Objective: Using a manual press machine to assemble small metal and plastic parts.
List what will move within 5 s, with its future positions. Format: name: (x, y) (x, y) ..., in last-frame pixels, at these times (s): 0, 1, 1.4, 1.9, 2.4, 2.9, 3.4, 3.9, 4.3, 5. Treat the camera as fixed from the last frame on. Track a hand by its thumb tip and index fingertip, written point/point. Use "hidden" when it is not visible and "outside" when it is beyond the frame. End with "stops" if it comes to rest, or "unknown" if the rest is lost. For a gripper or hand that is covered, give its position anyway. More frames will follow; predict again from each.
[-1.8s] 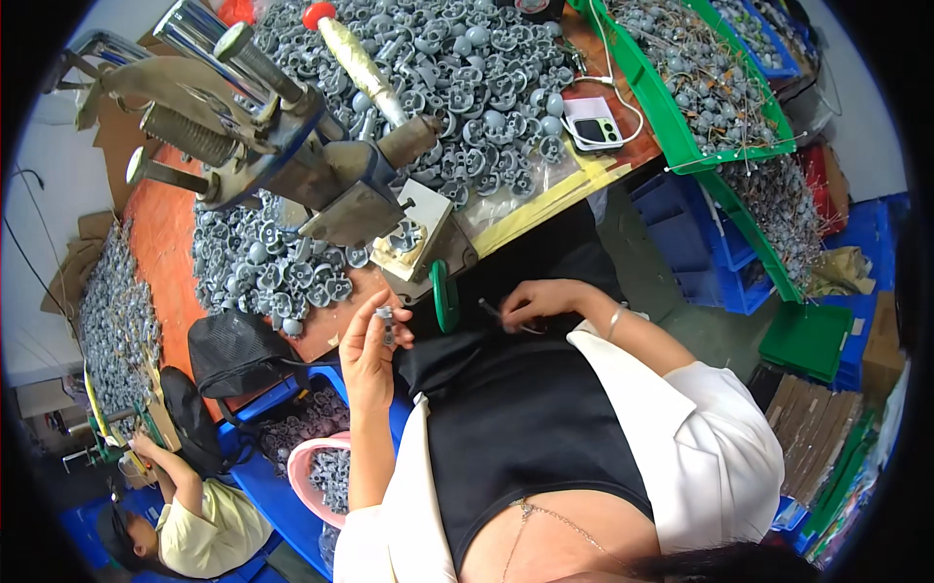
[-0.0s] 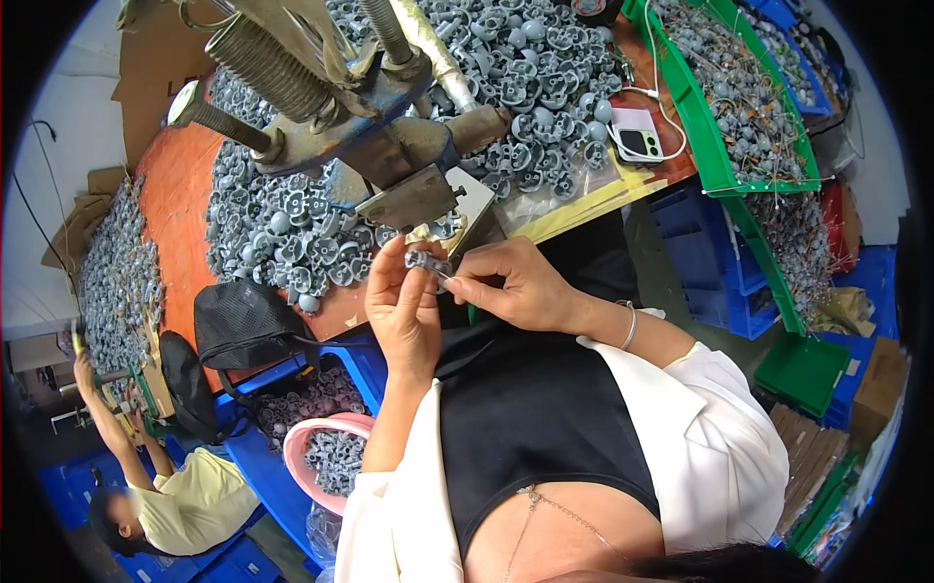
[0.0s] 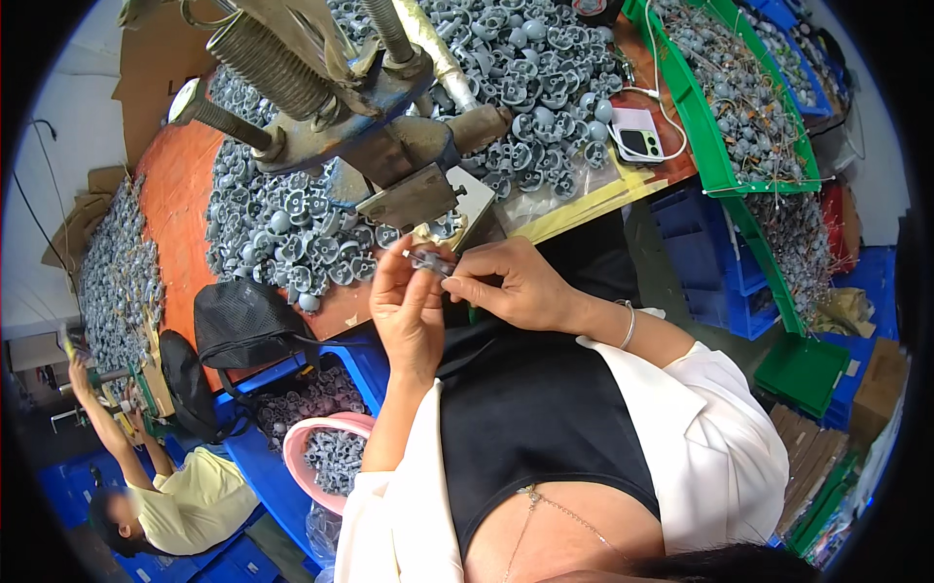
press lever with red knob: (435, 55) (435, 55) (435, 55) (532, 206) (432, 43) stops
wire with gray ball: (445, 277) (457, 243) (474, 250) (437, 252) (444, 305) hidden hidden hidden hidden hidden
wire with gray ball: hidden hidden hidden hidden hidden hidden (776, 32) (755, 109) (653, 184) (486, 282)
small gray plastic insert: (426, 259) (436, 232) (442, 226) hidden hidden hidden hidden hidden hidden hidden
left hand: (427, 276)/(411, 243) (436, 254)/(424, 239) (439, 243)/(431, 226) (434, 242)/(426, 231) (436, 317)/(446, 321) (245, 182)/(243, 166) (317, 143)/(302, 135) (430, 240)/(414, 220) (414, 224)/(401, 208) (330, 193)/(317, 189)
right hand: (457, 286)/(476, 293) (456, 246)/(462, 239) (478, 206)/(485, 205) (470, 206)/(491, 155) (621, 32)/(619, 21) (769, 38)/(764, 44) (788, 9)/(776, 11) (809, 72)/(783, 54) (678, 187)/(658, 181) (504, 292)/(504, 302)

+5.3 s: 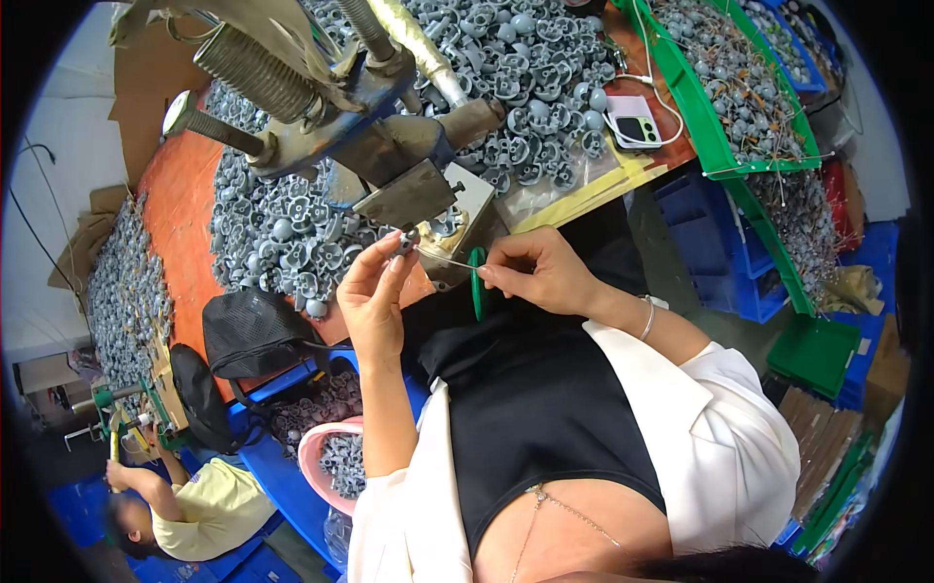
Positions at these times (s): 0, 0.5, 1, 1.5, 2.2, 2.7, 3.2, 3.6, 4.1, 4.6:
press lever with red knob: (420, 51) (420, 51) (420, 51) (420, 51) (420, 51) (420, 51) (559, 280) (425, 52) stops
wire with gray ball: (470, 265) (477, 261) (473, 263) (479, 276) (459, 239) (481, 249) (451, 248) (460, 272) hidden hidden
small gray plastic insert: (406, 242) (409, 252) (457, 266) (456, 268) (438, 228) (444, 221) hidden hidden hidden hidden
left hand: (405, 261)/(396, 239) (412, 266)/(402, 237) (443, 286)/(459, 265) (437, 279)/(438, 263) (441, 251)/(430, 235) (437, 243)/(432, 227) (436, 246)/(429, 234) (447, 277)/(450, 288) (150, 279)/(148, 268) (311, 140)/(304, 130)
right hand: (486, 276)/(497, 287) (496, 268)/(505, 281) (472, 264)/(472, 261) (469, 243)/(469, 248) (455, 241)/(461, 228) (481, 175)/(484, 170) (494, 278)/(522, 229) outside (676, 18)/(685, 27) (791, 21)/(779, 9)

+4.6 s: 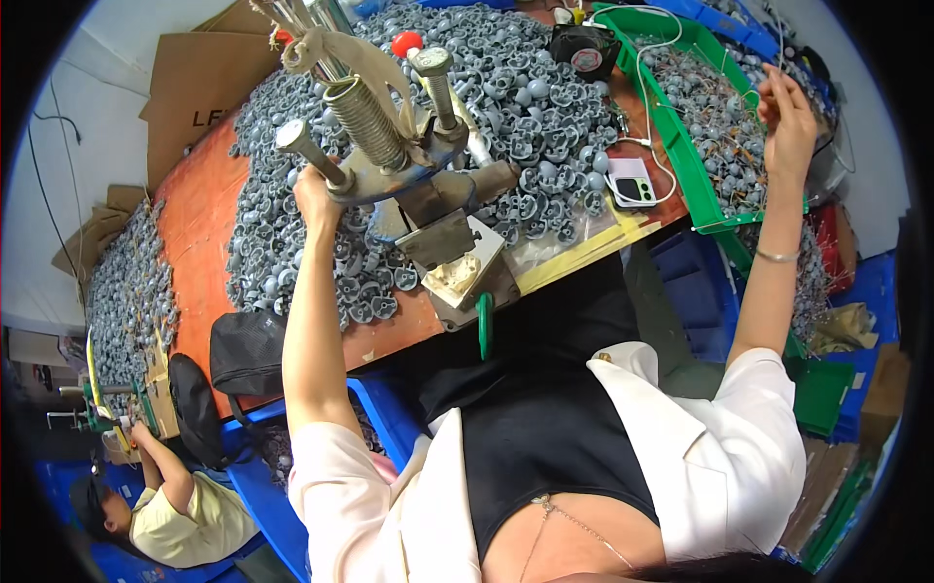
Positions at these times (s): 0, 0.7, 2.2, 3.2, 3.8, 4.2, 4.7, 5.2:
press lever with red knob: (452, 105) (452, 105) (452, 105) (452, 105) (452, 105) (452, 105) (462, 69) (489, 218)
wire with gray ball: (769, 85) (638, 282) (471, 298) (484, 295) (476, 278) (481, 295) (479, 293) (472, 306)
small gray plastic insert: hidden hidden (412, 280) (466, 306) (456, 279) (458, 269) (456, 265) hidden
gray plastic half shell: hidden (365, 231) (464, 265) (464, 265) (460, 270) (458, 273) (454, 268) hidden
left hand: (339, 175)/(333, 165) (349, 231)/(360, 217) (398, 284)/(400, 272) (447, 307)/(454, 289) (454, 297)/(447, 282) (450, 286)/(449, 267) (443, 289)/(444, 271) (449, 282)/(442, 277)
right hand: (778, 79)/(768, 68) (666, 270)/(647, 270) (489, 311)/(506, 315) (485, 280)/(482, 295) (471, 283)/(479, 278) (481, 275)/(496, 271) (460, 155)/(505, 36) (468, 241)/(506, 229)

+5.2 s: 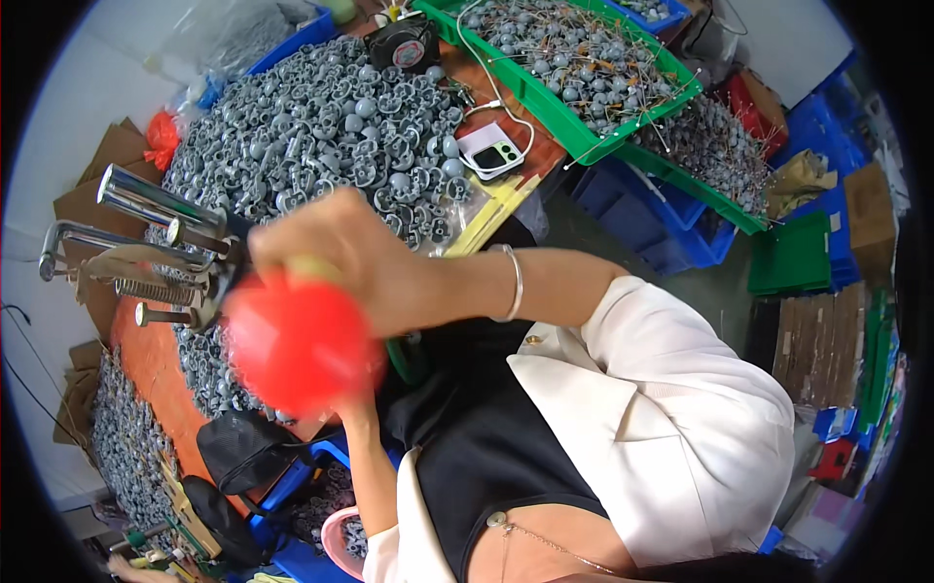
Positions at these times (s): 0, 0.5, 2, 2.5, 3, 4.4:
press lever with red knob: (304, 284) (262, 199) stops
wire with gray ball: hidden hidden (454, 283) (426, 304) (416, 327) (375, 353)
gray plastic half shell: hidden hidden (262, 337) (337, 319) stops
left hand: (352, 330)/(344, 328) (383, 377)/(391, 375) (282, 318)/(274, 309) (350, 320)/(328, 308) (224, 298)/(216, 300) (374, 363)/(352, 355)
right hand: (275, 322)/(307, 293) (497, 34)/(494, 22) (472, 275)/(491, 285) (423, 319)/(439, 320) (414, 334)/(426, 332) (376, 351)/(396, 357)

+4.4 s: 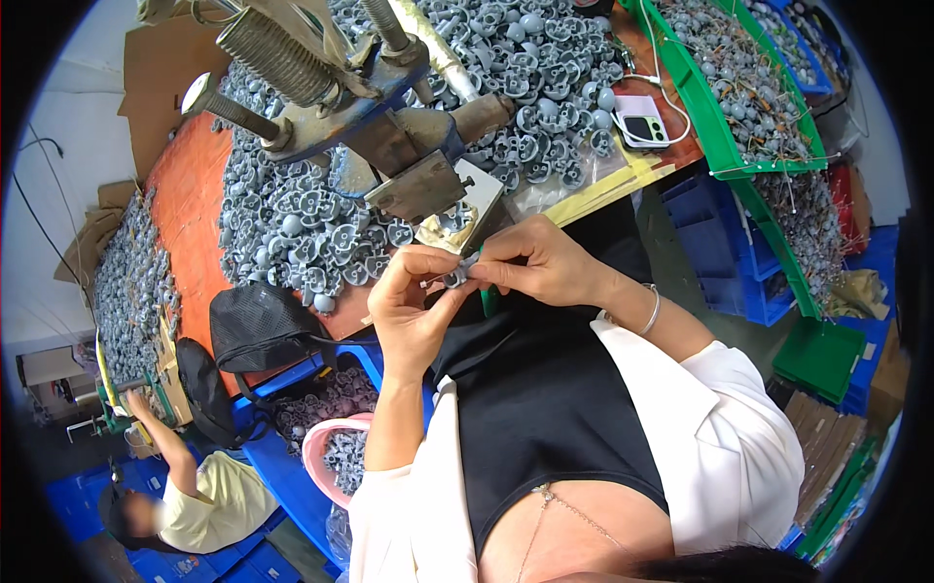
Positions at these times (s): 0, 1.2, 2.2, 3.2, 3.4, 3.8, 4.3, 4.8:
wire with gray ball: (474, 273) (461, 258) (477, 240) (456, 273) (461, 323) hidden hidden hidden
small gray plastic insert: (455, 274) hidden (448, 223) hidden hidden hidden hidden hidden
left hand: (466, 283)/(448, 266) (436, 269)/(404, 241) (443, 238)/(434, 228) (442, 267)/(443, 274) (387, 314)/(405, 322) (179, 283)/(172, 270) (330, 223)/(316, 212) (307, 215)/(300, 200)
right hand: (479, 271)/(492, 285) (472, 266)/(451, 246) (483, 206)/(492, 201) (629, 39)/(626, 35) (713, 42)/(710, 32) (771, 11)/(758, 10) outside outside

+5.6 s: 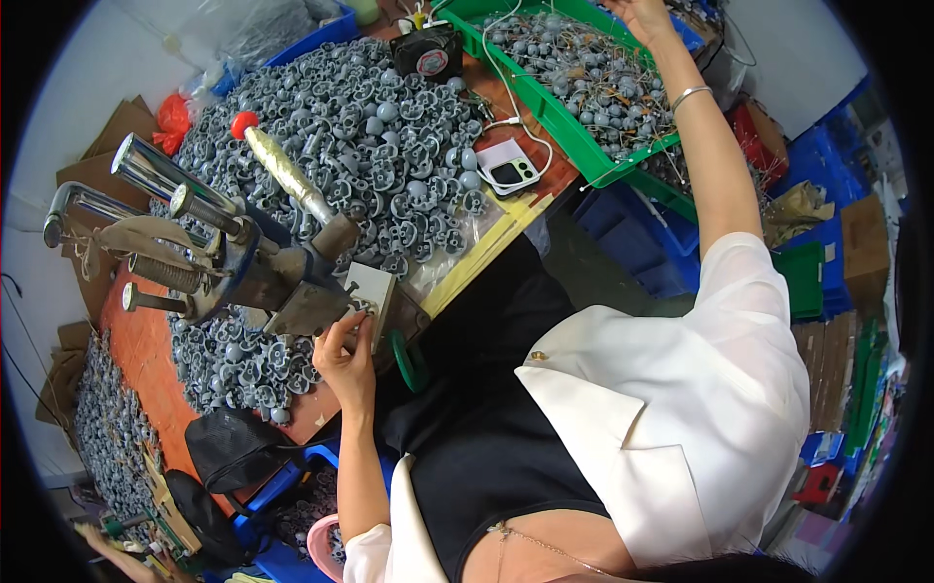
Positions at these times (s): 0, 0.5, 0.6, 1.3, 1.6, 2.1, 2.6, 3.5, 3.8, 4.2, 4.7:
wire with gray ball: (601, 12) (602, 47) (628, 178) (443, 351) (401, 344) (394, 335) (393, 343) (388, 330) (386, 344) (374, 321) (396, 333)
small gray plastic insert: hidden hidden hidden hidden hidden (342, 340) (359, 339) (380, 334) (372, 350) (355, 324) (362, 314)
left hand: (369, 322)/(363, 316) (374, 321)/(358, 315) (351, 326)/(338, 318) (217, 265)/(213, 255) (222, 312)/(215, 303) (344, 356)/(336, 339) (347, 353)/(350, 335) (283, 387)/(284, 356) (381, 357)/(365, 343) (361, 338)/(346, 327) (364, 336)/(355, 323)
right hand: outside outside/(691, 23) (691, 50)/(687, 89) (461, 356)/(470, 366) (425, 351)/(418, 357) (404, 339)/(421, 337) (411, 345)/(425, 343) (389, 324)/(388, 321) (380, 343)/(377, 337) (370, 328)/(374, 314) (324, 157)/(313, 151)

